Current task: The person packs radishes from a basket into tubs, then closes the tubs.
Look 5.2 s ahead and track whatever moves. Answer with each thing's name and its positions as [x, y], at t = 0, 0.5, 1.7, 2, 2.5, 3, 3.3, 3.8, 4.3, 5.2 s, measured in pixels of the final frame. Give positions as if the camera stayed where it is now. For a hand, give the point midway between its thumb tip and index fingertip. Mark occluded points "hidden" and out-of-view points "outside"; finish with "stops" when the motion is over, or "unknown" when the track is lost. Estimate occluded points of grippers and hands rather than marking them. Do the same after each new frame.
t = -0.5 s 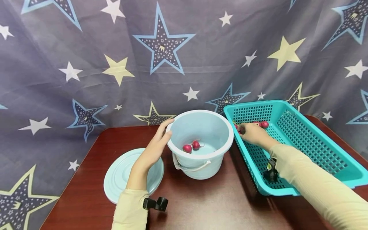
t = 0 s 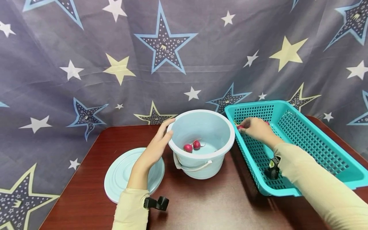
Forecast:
red radish: [240, 128] [243, 115] [237, 106] [230, 104] [217, 116] [208, 122] [208, 128] [203, 147] stops
right hand: [235, 128] [239, 115] [234, 106] [228, 104] [214, 115] [205, 121] [206, 126] [211, 119] [226, 101] [235, 110]

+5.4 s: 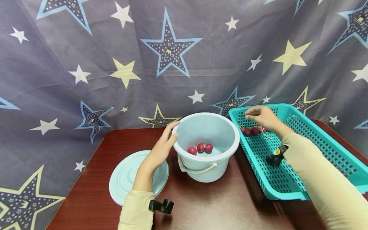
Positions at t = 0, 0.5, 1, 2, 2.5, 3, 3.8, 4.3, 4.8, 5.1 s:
red radish: [243, 130] [243, 130] [243, 129] [243, 127] [243, 126] [243, 124] [241, 117] [244, 112] [244, 109] [241, 109]
right hand: [240, 115] [239, 125] [236, 129] [236, 129] [237, 128] [238, 125] [235, 118] [238, 112] [238, 109] [235, 109]

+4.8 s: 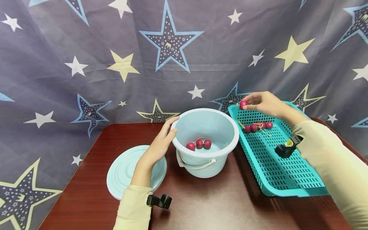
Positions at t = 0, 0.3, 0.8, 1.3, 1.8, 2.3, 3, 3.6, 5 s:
red radish: [244, 105] [241, 105] [238, 103] [228, 108] [216, 117] [205, 124] hidden hidden hidden
right hand: [238, 105] [234, 106] [232, 103] [222, 107] [211, 117] [200, 123] [201, 126] [206, 119] [240, 110]

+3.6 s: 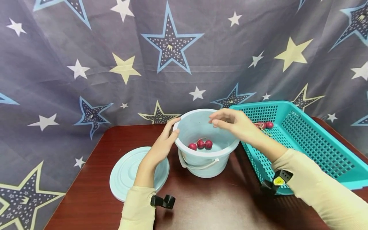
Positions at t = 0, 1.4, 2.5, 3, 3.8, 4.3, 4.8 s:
red radish with green stem: [248, 129] [248, 129] [248, 129] [247, 128] [249, 119] [251, 113] [252, 112]
right hand: [208, 119] [241, 110] [243, 125] [241, 128] [243, 118] [245, 113] [246, 110]

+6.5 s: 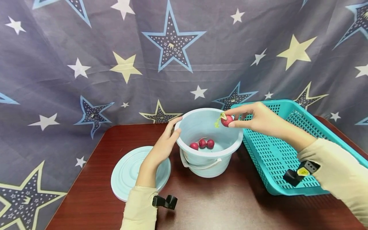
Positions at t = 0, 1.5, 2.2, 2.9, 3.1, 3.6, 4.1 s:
red radish with green stem: [227, 120] [212, 150] stops
right hand: [222, 120] [225, 114] [245, 105] [252, 118] [250, 120] [249, 124] [247, 126]

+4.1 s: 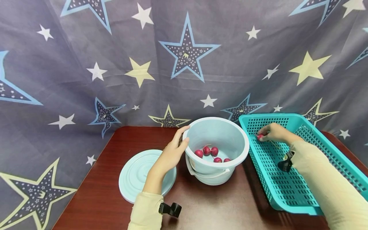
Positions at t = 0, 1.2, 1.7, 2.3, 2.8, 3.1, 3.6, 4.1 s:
red radish: [260, 137] [269, 127] [269, 127] [263, 124] [257, 124] [251, 126] [234, 133] [224, 143]
right hand: [254, 137] [263, 126] [262, 126] [258, 123] [252, 122] [247, 123] [229, 131] [218, 142]

